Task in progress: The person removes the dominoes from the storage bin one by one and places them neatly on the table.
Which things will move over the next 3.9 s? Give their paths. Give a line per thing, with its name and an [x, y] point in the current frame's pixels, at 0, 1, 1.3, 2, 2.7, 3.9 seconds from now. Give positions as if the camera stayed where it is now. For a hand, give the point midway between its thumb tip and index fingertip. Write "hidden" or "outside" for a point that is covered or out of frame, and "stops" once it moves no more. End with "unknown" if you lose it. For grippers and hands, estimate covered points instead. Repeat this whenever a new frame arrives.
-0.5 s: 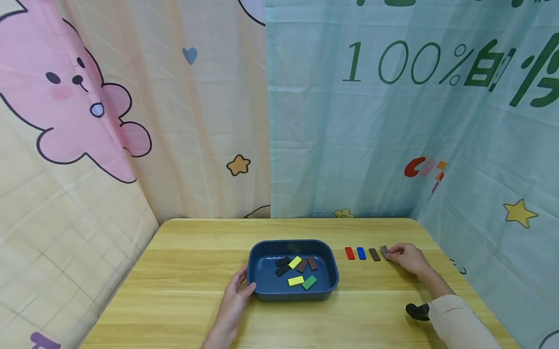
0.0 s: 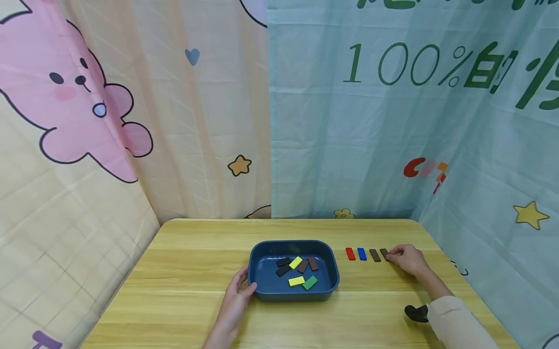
right hand: [389, 257] [369, 248] [358, 246] [331, 246] [306, 256] [291, 283]

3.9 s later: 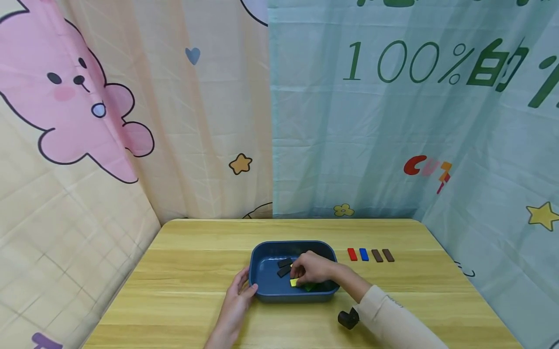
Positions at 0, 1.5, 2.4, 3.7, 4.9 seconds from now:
yellow domino: [295, 282] [310, 255] [332, 252] [357, 270] [359, 272]
right hand: [292, 284] [307, 258] [329, 252] [356, 270] [356, 272]

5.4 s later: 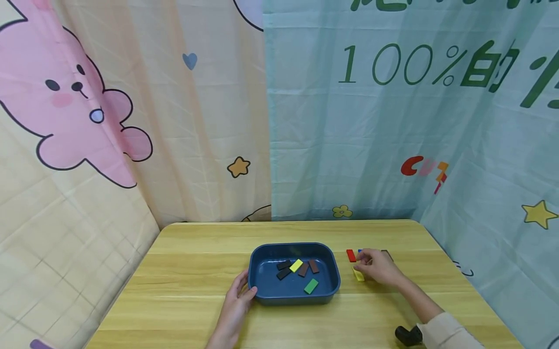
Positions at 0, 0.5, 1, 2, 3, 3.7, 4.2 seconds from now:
green domino: [311, 286] [311, 286] [311, 286] [311, 286] [309, 286] [302, 279] [300, 265]
right hand: [355, 266] [346, 261] [334, 260] [305, 271] [304, 288] [301, 281] [301, 268]

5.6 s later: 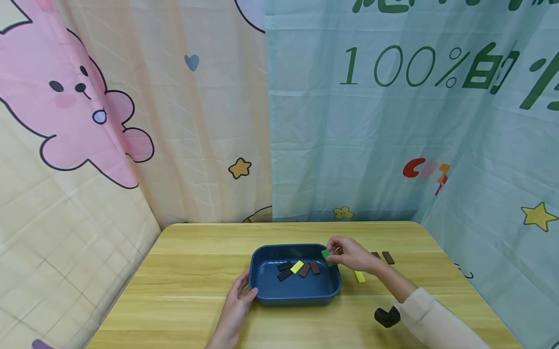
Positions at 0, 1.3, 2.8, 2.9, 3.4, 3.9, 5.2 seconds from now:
green domino: [328, 256] [356, 261] [370, 275] stops
right hand: [327, 258] [356, 261] [369, 276] [369, 276] [371, 277] [370, 272] [339, 256]

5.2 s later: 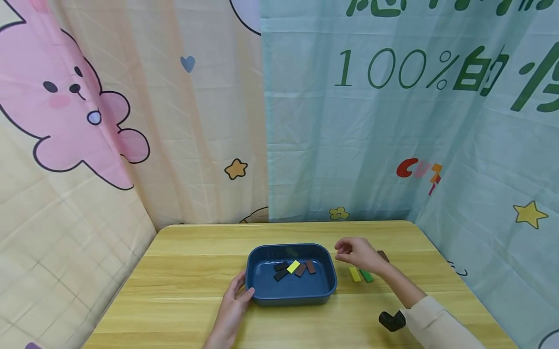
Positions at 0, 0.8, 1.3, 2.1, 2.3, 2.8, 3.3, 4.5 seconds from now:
black domino: [281, 274] [281, 274] [281, 274] [279, 275] [279, 275] [280, 274] [284, 266] [301, 259]
right hand: [335, 255] [309, 256] [289, 263] [277, 275] [276, 277] [279, 276] [281, 271] [303, 262]

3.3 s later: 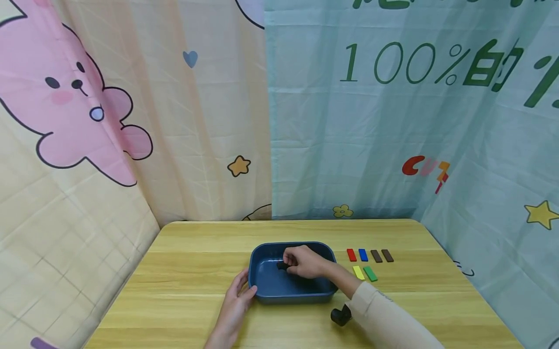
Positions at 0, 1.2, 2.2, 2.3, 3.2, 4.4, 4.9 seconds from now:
black domino: [286, 265] [305, 257] [324, 254] [326, 254] [343, 254] [375, 263] [384, 271]
right hand: [284, 270] [306, 261] [324, 257] [325, 256] [343, 256] [375, 266] [386, 273]

